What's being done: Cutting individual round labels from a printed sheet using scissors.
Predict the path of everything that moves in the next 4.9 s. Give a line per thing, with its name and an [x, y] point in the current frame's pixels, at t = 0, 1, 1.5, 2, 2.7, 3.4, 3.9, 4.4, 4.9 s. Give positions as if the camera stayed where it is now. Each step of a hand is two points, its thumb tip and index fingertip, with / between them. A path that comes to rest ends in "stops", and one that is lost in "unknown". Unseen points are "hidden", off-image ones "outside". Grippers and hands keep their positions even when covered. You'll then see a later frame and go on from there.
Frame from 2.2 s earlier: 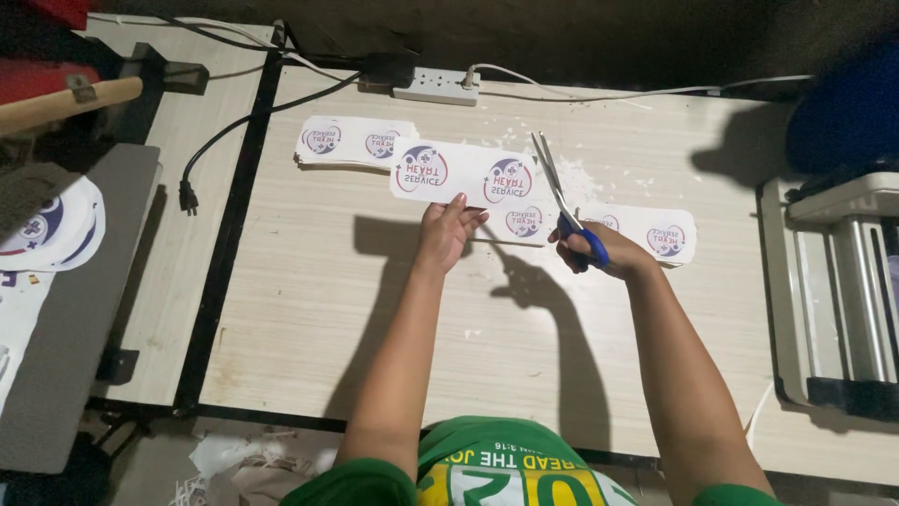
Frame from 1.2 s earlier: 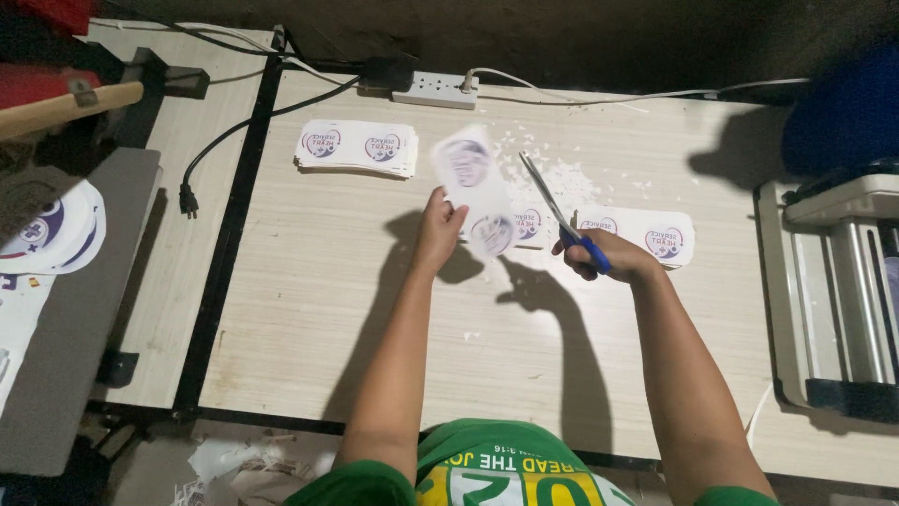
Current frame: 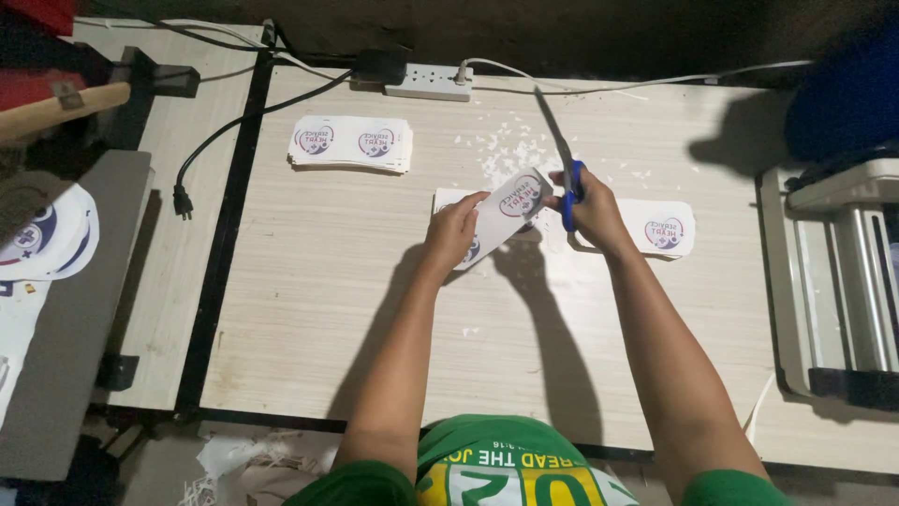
blue-handled scissors: [567, 166] [729, 196] [709, 215] [546, 202] [490, 213] [491, 214] [492, 213] [494, 210] [552, 190]
white two-logo label sheet: [494, 221] [643, 217] [639, 224] stops
left hand: [478, 209]/[486, 191] [592, 213]/[585, 192] [596, 219]/[590, 198] [460, 221]/[452, 208] [440, 235]/[436, 223] [445, 234]/[431, 226] [457, 234]/[436, 225] [486, 222]/[484, 224] [468, 219]/[476, 223]
right hand: [542, 201]/[555, 182] [705, 215]/[708, 214] [695, 235]/[704, 232] [557, 223]/[560, 197] [504, 232]/[504, 217] [499, 236]/[507, 217] [506, 240]/[508, 221] [507, 239]/[511, 226] [538, 211]/[545, 200]

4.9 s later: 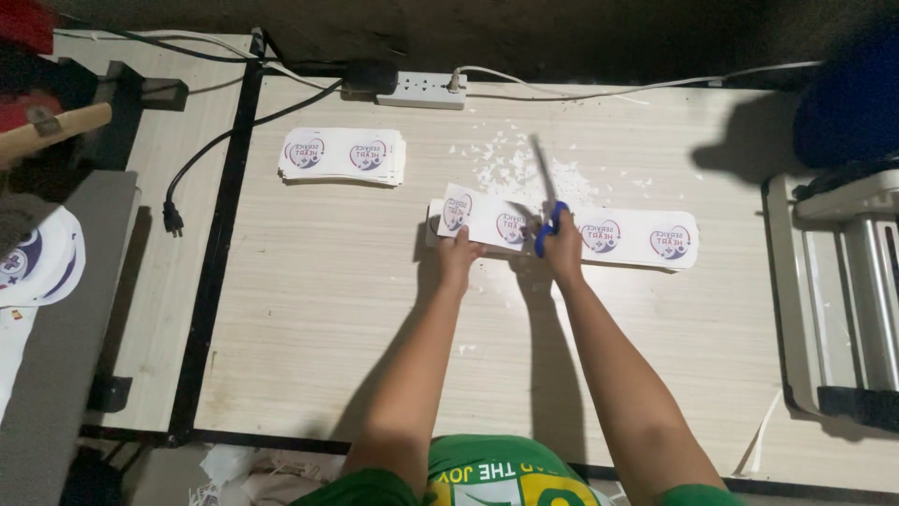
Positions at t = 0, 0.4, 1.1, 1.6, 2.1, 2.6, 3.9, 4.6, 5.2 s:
blue-handled scissors: [549, 197] [561, 186] [547, 240] [538, 236] [542, 236] [552, 212] [556, 208] [562, 221] [552, 207]
white two-logo label sheet: [490, 218] [473, 198] [455, 178] [452, 179] [451, 177] [483, 199] [458, 175] [449, 178] [487, 214]
left hand: [465, 226]/[473, 229] [478, 213]/[483, 208] [461, 197]/[466, 199] [459, 198]/[466, 197] [457, 200]/[452, 192] [460, 205]/[461, 190] [458, 194]/[465, 196] [448, 196]/[448, 183] [478, 212]/[473, 190]
right hand: [535, 220]/[543, 207] [528, 206]/[539, 206] [555, 271]/[530, 265] [546, 264]/[524, 262] [535, 260]/[532, 265] [559, 236]/[541, 243] [559, 231]/[538, 237] [562, 250]/[558, 252] [562, 236]/[546, 240]

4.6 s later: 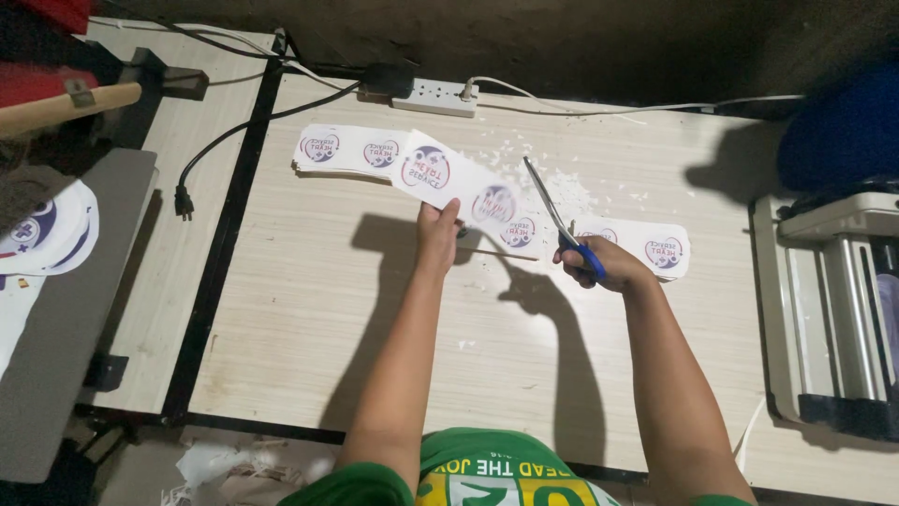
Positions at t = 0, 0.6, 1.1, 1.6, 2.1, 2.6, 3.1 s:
blue-handled scissors: [565, 231] [557, 215] [566, 196] [689, 228] [693, 240] [532, 227] [481, 232]
white two-logo label sheet: [459, 184] [494, 220] [505, 266] [608, 252] [627, 254] stops
left hand: [458, 200]/[459, 188] [487, 216]/[482, 196] [507, 251]/[512, 231] [568, 238]/[572, 228] [590, 246]/[600, 237] [448, 235]/[443, 220] [434, 245]/[429, 240]
right hand: [564, 255]/[558, 261] [566, 240]/[549, 246] [545, 234]/[557, 224] [664, 245]/[667, 244] [692, 271]/[700, 264] [540, 252]/[543, 238] [496, 254]/[497, 240]

